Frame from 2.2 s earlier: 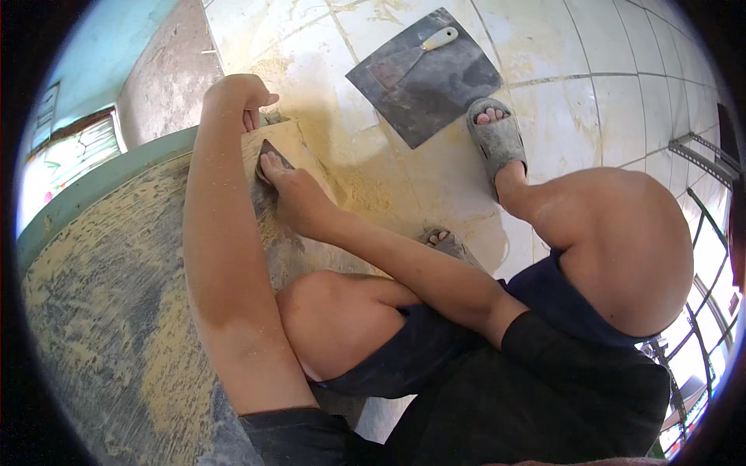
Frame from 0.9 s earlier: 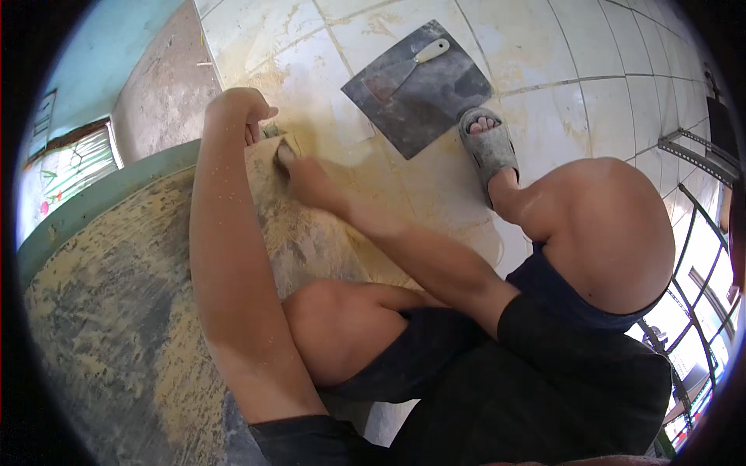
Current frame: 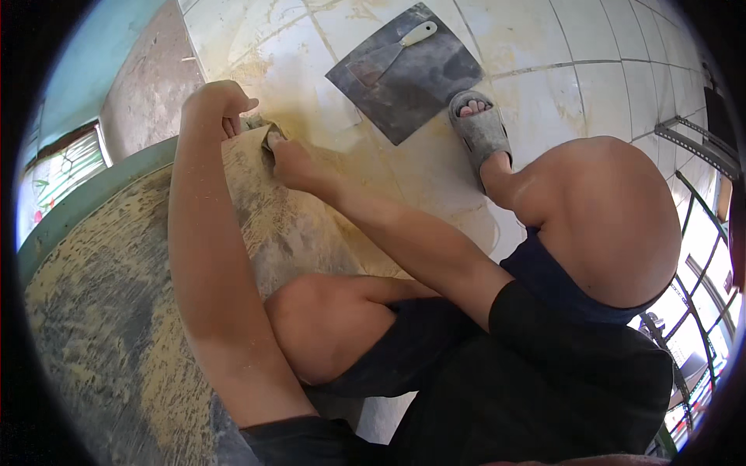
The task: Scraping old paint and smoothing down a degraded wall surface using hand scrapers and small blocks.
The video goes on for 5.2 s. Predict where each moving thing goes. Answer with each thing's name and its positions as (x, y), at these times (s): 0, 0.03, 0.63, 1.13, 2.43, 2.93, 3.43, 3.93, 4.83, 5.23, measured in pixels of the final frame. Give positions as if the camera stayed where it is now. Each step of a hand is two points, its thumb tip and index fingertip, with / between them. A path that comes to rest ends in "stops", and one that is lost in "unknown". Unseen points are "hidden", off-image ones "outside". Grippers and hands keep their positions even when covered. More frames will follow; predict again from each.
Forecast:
small worn dark sandpaper piece: (272, 143) (271, 144) (267, 146) (256, 175) (273, 182) (338, 141) (353, 148) (325, 152) (335, 142) (331, 166)
left hand: (256, 101)/(230, 131) (256, 101)/(230, 131) (255, 102)/(229, 133) (250, 101)/(225, 130) (253, 107)/(227, 137) (253, 109)/(229, 137) (252, 111)/(230, 137) (265, 118)/(239, 123) (273, 125)/(255, 124) (268, 134)/(248, 106)
right hand: (277, 180)/(273, 161) (280, 181)/(274, 163) (278, 188)/(269, 162) (261, 180)/(250, 156) (270, 197)/(258, 162) (350, 118)/(334, 114) (359, 128)/(345, 123) (330, 131)/(318, 123) (330, 115)/(337, 118) (323, 148)/(319, 149)

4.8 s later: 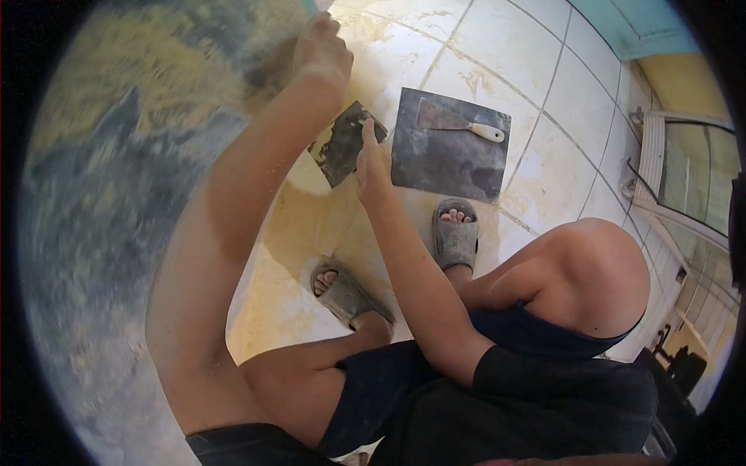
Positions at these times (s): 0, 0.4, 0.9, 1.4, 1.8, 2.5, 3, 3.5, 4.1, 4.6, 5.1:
small worn dark sandpaper piece: (345, 143) (325, 154) (282, 136) (294, 126) (306, 118) (302, 122) (281, 137) (302, 116) (305, 115) (279, 131) (308, 108)
left hand: (332, 78)/(323, 64) (320, 80)/(336, 48) (291, 245)/(284, 237) (298, 251)/(289, 245) (299, 250)/(291, 248) stops
right hand: (367, 121)/(364, 130) (336, 136)/(331, 134) (288, 130)/(298, 101) (294, 139)/(302, 111) (297, 139)/(304, 115) (296, 134)/(301, 115) (286, 134)/(291, 114) (296, 114)/(304, 109) (301, 111)/(300, 117) (294, 110)/(294, 111) (304, 106)/(302, 108)

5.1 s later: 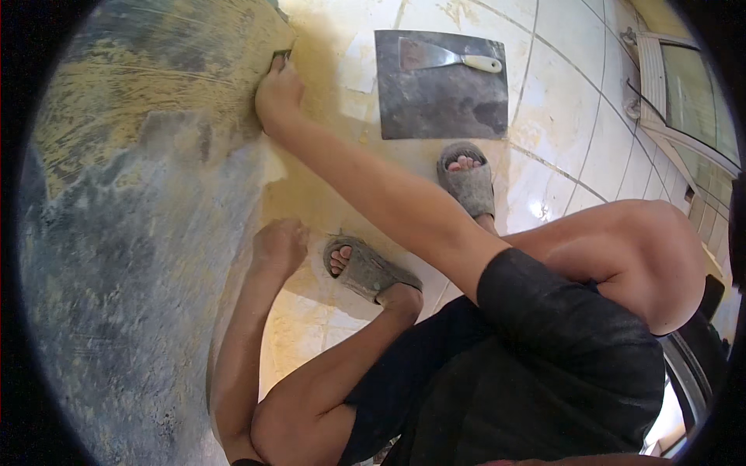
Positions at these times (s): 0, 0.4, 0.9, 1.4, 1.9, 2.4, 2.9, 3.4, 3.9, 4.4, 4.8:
small worn dark sandpaper piece: (277, 70) (278, 69) (248, 99) (276, 67) (249, 104) (271, 72) (253, 98) (275, 64) (262, 68) (274, 68) (278, 70)
left hand: (305, 231)/(296, 233) (294, 213)/(285, 212) (291, 211)/(282, 210) (294, 226)/(284, 228) (302, 221)/(290, 225) (299, 224)/(289, 227) (292, 212)/(282, 210) (297, 218)/(285, 214) (300, 218)/(289, 221) (307, 232)/(295, 230) (308, 228)/(295, 231)
right hand: (272, 68)/(270, 73) (269, 66)/(267, 71) (254, 78)/(267, 67) (271, 70)/(269, 71) (255, 83)/(266, 71) (266, 71)/(271, 71) (253, 79)/(264, 66) (272, 53)/(276, 55) (257, 69)/(269, 59) (271, 63)/(272, 69) (268, 67)/(270, 74)

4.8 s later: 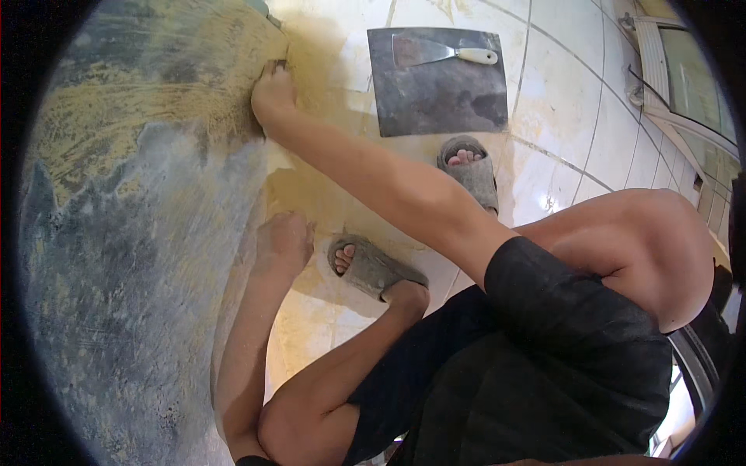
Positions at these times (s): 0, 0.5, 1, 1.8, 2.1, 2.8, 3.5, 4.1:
small worn dark sandpaper piece: (274, 75) (314, 74) (307, 123) (311, 168) (307, 174) (284, 78) (269, 75) (261, 78)
left hand: (311, 228)/(299, 231) (314, 240)/(302, 241) (299, 213)/(292, 200) (294, 190)/(299, 200) (287, 192)/(294, 203) (290, 199)/(293, 200) (290, 197)/(292, 201) (294, 201)/(297, 206)
right hand: (264, 72)/(267, 79) (326, 39)/(303, 52) (296, 119)/(286, 113) (297, 158)/(289, 160) (291, 164)/(280, 166) (282, 71)/(284, 63) (268, 85)/(265, 72) (263, 88)/(261, 72)

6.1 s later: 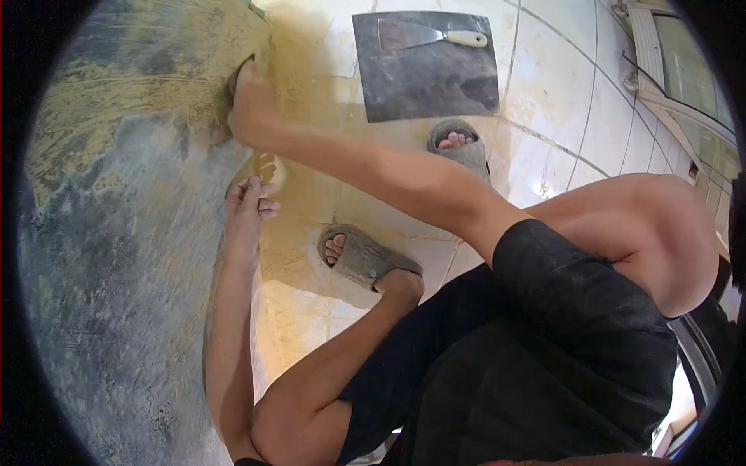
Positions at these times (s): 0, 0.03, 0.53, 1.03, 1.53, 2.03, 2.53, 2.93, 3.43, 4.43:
small worn dark sandpaper piece: (239, 84) (236, 86) (241, 63) (240, 57) (248, 46) (243, 60) (245, 54) (261, 46) (229, 84) (220, 93)
left hand: (255, 176)/(262, 178) (255, 174)/(261, 177) (259, 175)/(266, 177) (264, 180)/(270, 183) (264, 175)/(271, 180) (263, 175)/(271, 179) (266, 174)/(273, 178) (279, 185)/(283, 189) (275, 184)/(283, 191) (302, 200)/(305, 203)
right hand: (247, 96)/(255, 70) (248, 94)/(256, 68) (242, 96)/(257, 65) (244, 62)/(256, 36) (243, 76)/(253, 56) (247, 65)/(253, 41) (249, 74)/(255, 42) (257, 51)/(257, 48) (228, 63)/(242, 61) (227, 68)/(238, 65)

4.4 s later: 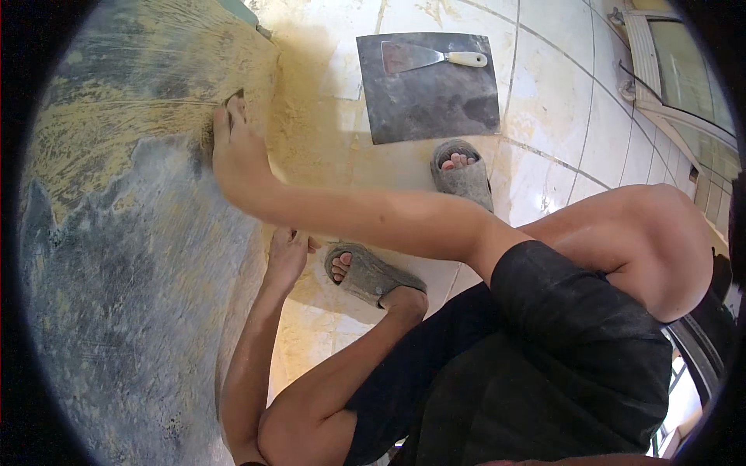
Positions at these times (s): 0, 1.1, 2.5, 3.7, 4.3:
small worn dark sandpaper piece: (230, 114) (258, 188) (330, 200) (352, 164) (449, 463)
putty knife with white handle: (434, 56) (434, 56) (433, 55) (465, 76) (566, 373)
left hand: (310, 219)/(312, 222) (318, 231)/(315, 232) (327, 195)/(324, 190) (354, 157)/(344, 168) outside/(412, 448)
right hand: (237, 90)/(246, 86) (249, 143)/(257, 156) (469, 63)/(470, 49) (488, 90)/(498, 86) (572, 389)/(563, 399)

